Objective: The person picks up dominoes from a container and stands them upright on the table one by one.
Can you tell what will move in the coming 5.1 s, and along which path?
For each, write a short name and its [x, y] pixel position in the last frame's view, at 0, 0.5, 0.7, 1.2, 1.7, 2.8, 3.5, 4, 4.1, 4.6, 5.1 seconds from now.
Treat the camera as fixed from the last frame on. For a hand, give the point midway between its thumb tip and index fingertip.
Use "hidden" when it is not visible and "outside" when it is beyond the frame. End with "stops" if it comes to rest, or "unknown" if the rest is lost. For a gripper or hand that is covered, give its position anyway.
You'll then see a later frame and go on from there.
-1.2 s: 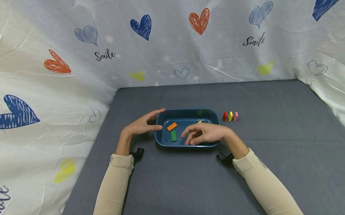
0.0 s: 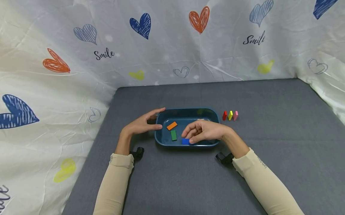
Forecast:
blue domino: [187, 142] [190, 142] [190, 141] [189, 142] [189, 142] [248, 104] [240, 115] stops
right hand: [185, 140] [185, 136] [185, 136] [187, 139] [187, 142] [245, 102] [239, 114] [238, 115] [238, 115] [239, 114] [243, 105]

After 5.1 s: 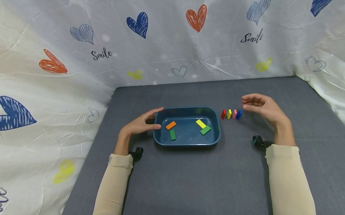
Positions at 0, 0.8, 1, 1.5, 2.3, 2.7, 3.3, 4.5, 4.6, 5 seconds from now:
yellow domino: [201, 124] [201, 124] [201, 124] [199, 124] [196, 125] [195, 125] [193, 125] [186, 133] stops
right hand: [242, 103] [199, 116] [194, 120] [190, 125] [186, 125] [184, 124] [186, 126] [180, 126] stops

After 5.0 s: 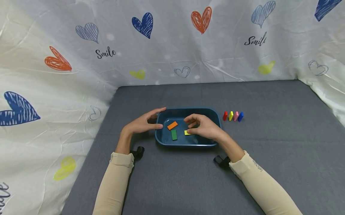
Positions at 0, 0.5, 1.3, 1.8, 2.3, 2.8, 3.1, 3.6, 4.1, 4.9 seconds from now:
yellow domino: [188, 133] [190, 140] [189, 142] [188, 143] [188, 143] [190, 142] [189, 143] [189, 142] [196, 132] [237, 107]
right hand: [185, 127] [185, 134] [186, 139] [186, 138] [186, 139] [186, 138] [187, 141] [187, 141] [195, 132] [236, 104]

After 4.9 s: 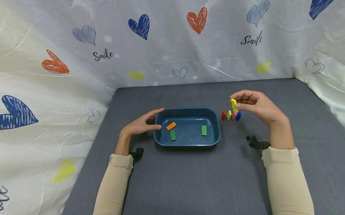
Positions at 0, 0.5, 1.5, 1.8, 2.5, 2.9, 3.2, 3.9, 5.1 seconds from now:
yellow domino: [234, 106] [247, 104] [245, 114] stops
green domino: [204, 130] [204, 130] [204, 130] [204, 130] [204, 130] [204, 130] [204, 130] [204, 130] [199, 138]
right hand: [233, 103] [246, 102] [244, 113] [243, 115] [243, 114] [242, 101] [223, 104] [192, 122] [187, 133]

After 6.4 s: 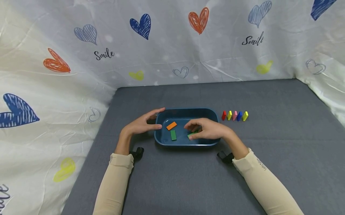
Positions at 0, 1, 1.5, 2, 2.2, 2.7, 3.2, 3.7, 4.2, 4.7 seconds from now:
green domino: [192, 135] [188, 141] [186, 143] [186, 143] [187, 143] [187, 142] [187, 142] [187, 142] [189, 141] [203, 124]
right hand: [186, 134] [186, 140] [186, 139] [186, 140] [186, 139] [185, 140] [186, 139] [185, 140] [186, 141] [201, 125]

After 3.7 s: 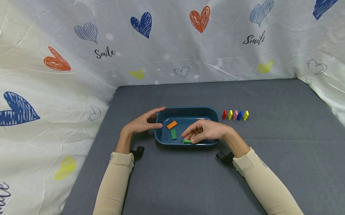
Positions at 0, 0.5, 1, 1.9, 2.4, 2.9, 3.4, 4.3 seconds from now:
green domino: [188, 141] [189, 141] [204, 123] [252, 103] [254, 110] [251, 116] stops
right hand: [186, 139] [187, 141] [201, 124] [250, 101] [253, 107] [250, 114] stops

